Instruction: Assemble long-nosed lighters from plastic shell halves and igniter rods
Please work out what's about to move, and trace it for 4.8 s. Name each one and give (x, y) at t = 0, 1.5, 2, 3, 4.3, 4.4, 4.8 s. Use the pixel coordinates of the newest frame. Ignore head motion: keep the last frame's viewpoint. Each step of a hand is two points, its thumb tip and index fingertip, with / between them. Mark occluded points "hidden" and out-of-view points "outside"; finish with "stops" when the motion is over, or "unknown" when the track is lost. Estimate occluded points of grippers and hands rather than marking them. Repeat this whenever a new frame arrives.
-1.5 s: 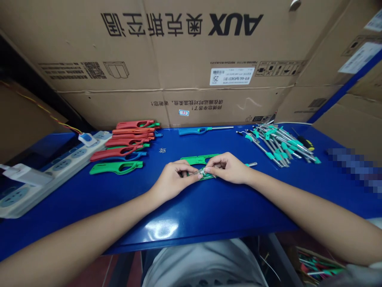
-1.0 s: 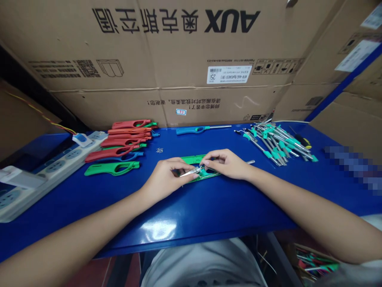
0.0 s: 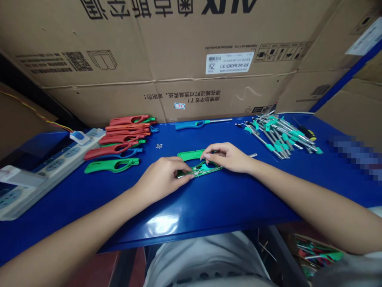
green plastic shell half: (193, 155) (193, 155) (193, 155) (197, 154) (200, 163) (200, 164) (201, 166)
left hand: (193, 176)/(194, 175) (192, 175)/(191, 177) (197, 177)/(201, 173) (189, 175)/(204, 173) (192, 171)/(197, 159) (192, 173)/(196, 161) (193, 176)/(196, 164)
right hand: (202, 157)/(201, 159) (206, 178)/(196, 178) (216, 167)/(213, 167) (216, 157)/(210, 157) (214, 166)/(214, 160) (216, 169)/(218, 163) (220, 171)/(226, 167)

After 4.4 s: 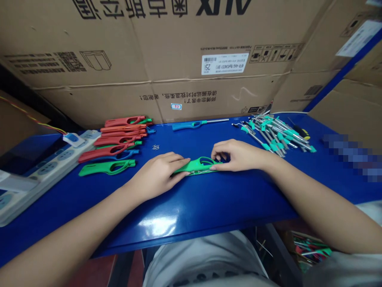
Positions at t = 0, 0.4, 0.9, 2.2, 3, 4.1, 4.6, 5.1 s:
green lighter body with igniter rod: (199, 171) (198, 171) (198, 171) (191, 160) (189, 156) (188, 162) (192, 161) (191, 169)
green plastic shell half: (197, 164) (197, 167) (197, 167) (191, 158) (188, 154) (188, 160) (191, 159) (189, 166)
left hand: (189, 173)/(193, 162) (190, 177)/(193, 165) (188, 177)/(192, 167) (190, 158)/(185, 170) (187, 162)/(188, 147) (188, 168)/(190, 153) (187, 169)/(192, 156) (190, 174)/(192, 164)
right hand: (213, 169)/(215, 164) (217, 172)/(223, 167) (216, 172)/(224, 169) (207, 164)/(202, 153) (210, 153)/(202, 140) (214, 153)/(215, 149) (208, 158)/(205, 152) (204, 164)/(204, 163)

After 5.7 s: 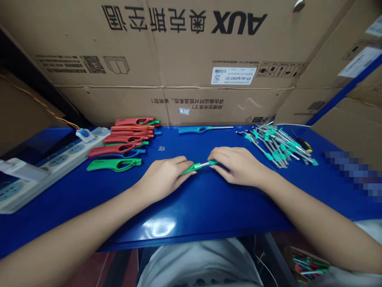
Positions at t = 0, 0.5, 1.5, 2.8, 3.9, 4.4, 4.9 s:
green lighter body with igniter rod: (192, 169) (191, 172) (194, 170) (196, 177) (201, 166) (202, 166) (204, 165)
green plastic shell half: (190, 167) (190, 171) (193, 169) (194, 177) (200, 164) (201, 164) (204, 163)
black and yellow screwdriver: (304, 145) (304, 145) (304, 145) (304, 145) (304, 145) (304, 145) (255, 144)
left hand: (194, 174)/(194, 167) (196, 176)/(195, 169) (195, 175)/(192, 172) (196, 179)/(195, 177) (189, 171)/(191, 162) (189, 171)/(191, 159) (188, 170)/(194, 162)
right hand: (213, 166)/(211, 164) (207, 168)/(209, 168) (211, 170)/(207, 158) (204, 176)/(208, 177) (220, 163)/(223, 162) (248, 131)/(255, 136) unknown

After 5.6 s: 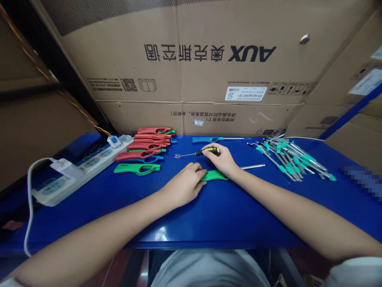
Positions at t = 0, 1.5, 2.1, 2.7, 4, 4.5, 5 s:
green lighter body with igniter rod: (214, 176) (219, 175) (222, 174) (222, 174) (224, 174) stops
green plastic shell half: (213, 175) (219, 174) (221, 173) (222, 173) (223, 172) stops
black and yellow screwdriver: (209, 151) (231, 139) (235, 142) (235, 144) (236, 143) (238, 145) (241, 143)
tiny metal screw: (178, 156) (203, 160) (209, 168) (209, 170) (211, 172) (215, 175) (215, 175)
left hand: (205, 181)/(208, 177) (214, 184)/(216, 172) (212, 172)/(212, 168) (214, 173)/(213, 174) (214, 176)/(214, 176) (216, 180)/(215, 182) (215, 179)/(215, 181)
right hand: (203, 151)/(203, 150) (232, 127)/(229, 137) (233, 130)/(233, 140) (232, 133)/(231, 141) (228, 130)/(230, 142) (231, 137)/(231, 143) (235, 134)/(235, 140)

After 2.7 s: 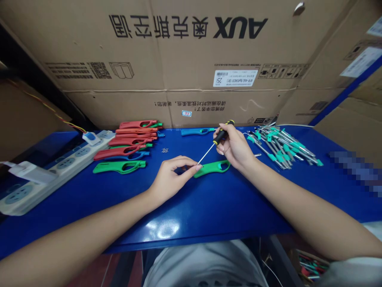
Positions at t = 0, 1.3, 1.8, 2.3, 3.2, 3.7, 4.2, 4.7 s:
black and yellow screwdriver: (222, 135) (224, 133) (224, 135) (227, 134) (223, 137) (207, 138) (218, 138) (212, 144)
tiny metal screw: (197, 165) (199, 167) (201, 170) (201, 170) (203, 173) (202, 175) (203, 170) (200, 172)
left hand: (201, 167)/(201, 169) (202, 170)/(202, 170) (205, 175)/(204, 176) (204, 174)/(203, 175) (205, 177)/(205, 178) (205, 178)/(205, 179) (205, 181)/(204, 164) (203, 182)/(205, 170)
right hand: (220, 123)/(220, 132) (215, 120)/(218, 133) (216, 127)/(218, 134) (220, 124)/(222, 131) (215, 135)/(212, 132) (207, 143)/(200, 117) (205, 145)/(210, 118) (202, 152)/(204, 125)

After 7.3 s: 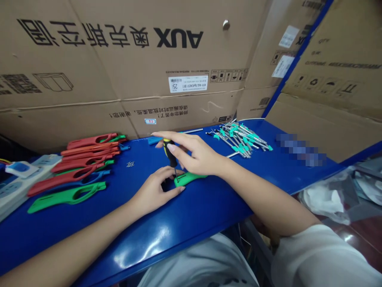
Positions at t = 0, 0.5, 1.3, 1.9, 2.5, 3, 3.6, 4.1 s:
black and yellow screwdriver: (171, 154) (171, 158) (171, 158) (173, 154) (176, 155) (175, 157) (175, 153) (180, 154)
right hand: (168, 149)/(154, 141) (166, 153)/(156, 142) (168, 154)/(158, 145) (169, 147)/(160, 139) (164, 155)/(162, 144) (164, 160)/(157, 147) (168, 151)/(160, 138) (164, 156)/(170, 146)

